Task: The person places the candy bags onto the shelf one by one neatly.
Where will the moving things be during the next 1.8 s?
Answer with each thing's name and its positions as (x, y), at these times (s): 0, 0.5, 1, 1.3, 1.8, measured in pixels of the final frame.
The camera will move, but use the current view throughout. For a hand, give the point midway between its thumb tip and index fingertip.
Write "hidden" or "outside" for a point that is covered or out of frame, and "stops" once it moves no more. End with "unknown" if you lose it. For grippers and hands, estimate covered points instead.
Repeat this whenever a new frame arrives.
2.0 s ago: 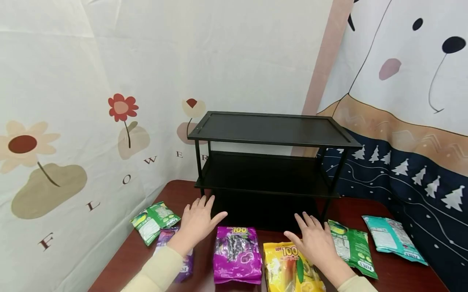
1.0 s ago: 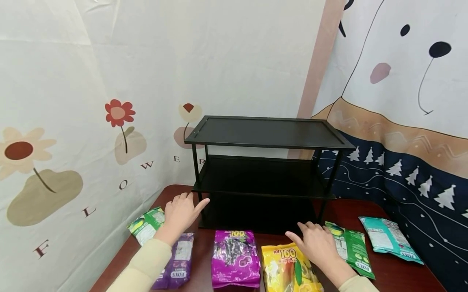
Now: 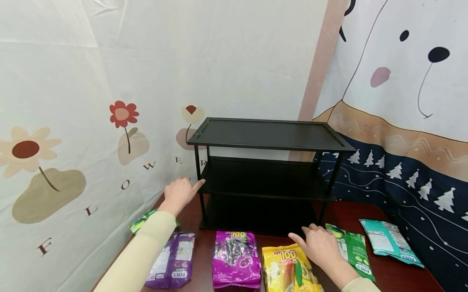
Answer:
right hand: (290, 234) (293, 235) (301, 236) (311, 235) (326, 239)

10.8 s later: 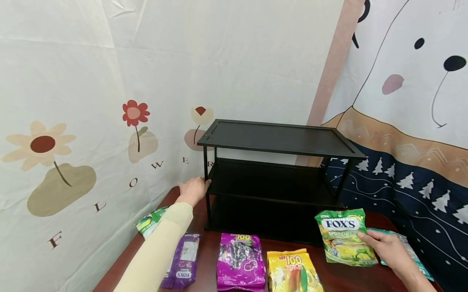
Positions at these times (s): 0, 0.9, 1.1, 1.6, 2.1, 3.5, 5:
green Fox's candy bag: (346, 238) (333, 212) (331, 206) (327, 188) (326, 171) hidden (320, 140)
right hand: (355, 230) (344, 208) (341, 203) (338, 185) (338, 168) unknown

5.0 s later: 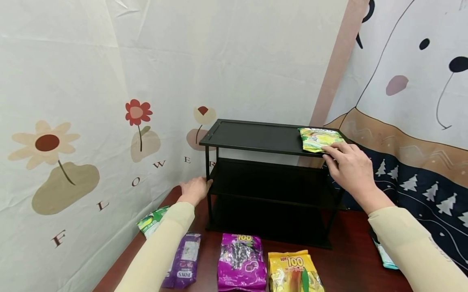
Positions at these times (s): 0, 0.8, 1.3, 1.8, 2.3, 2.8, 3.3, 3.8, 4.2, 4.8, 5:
right hand: (319, 153) (312, 154) (311, 155) (322, 152) (343, 150) (356, 156) (353, 166) (340, 180) (334, 192) (334, 203) (333, 202)

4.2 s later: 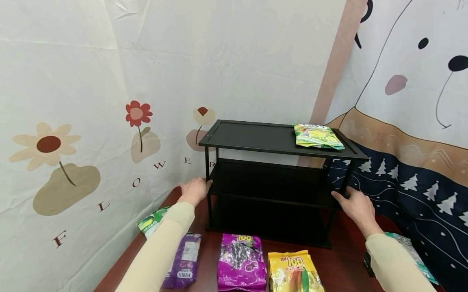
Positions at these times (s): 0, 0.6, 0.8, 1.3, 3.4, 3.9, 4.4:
green Fox's candy bag: (152, 223) (152, 223) (152, 223) (152, 223) hidden (169, 212) (170, 204)
right hand: (334, 192) (334, 203) (333, 202) (332, 198) stops

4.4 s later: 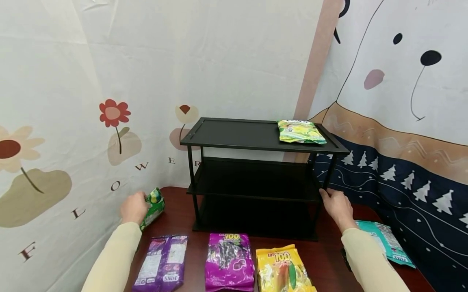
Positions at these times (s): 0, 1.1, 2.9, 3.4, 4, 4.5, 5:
green Fox's candy bag: (152, 208) (167, 218) hidden hidden (168, 216) (171, 208) (173, 191)
left hand: (138, 204) (160, 215) unknown

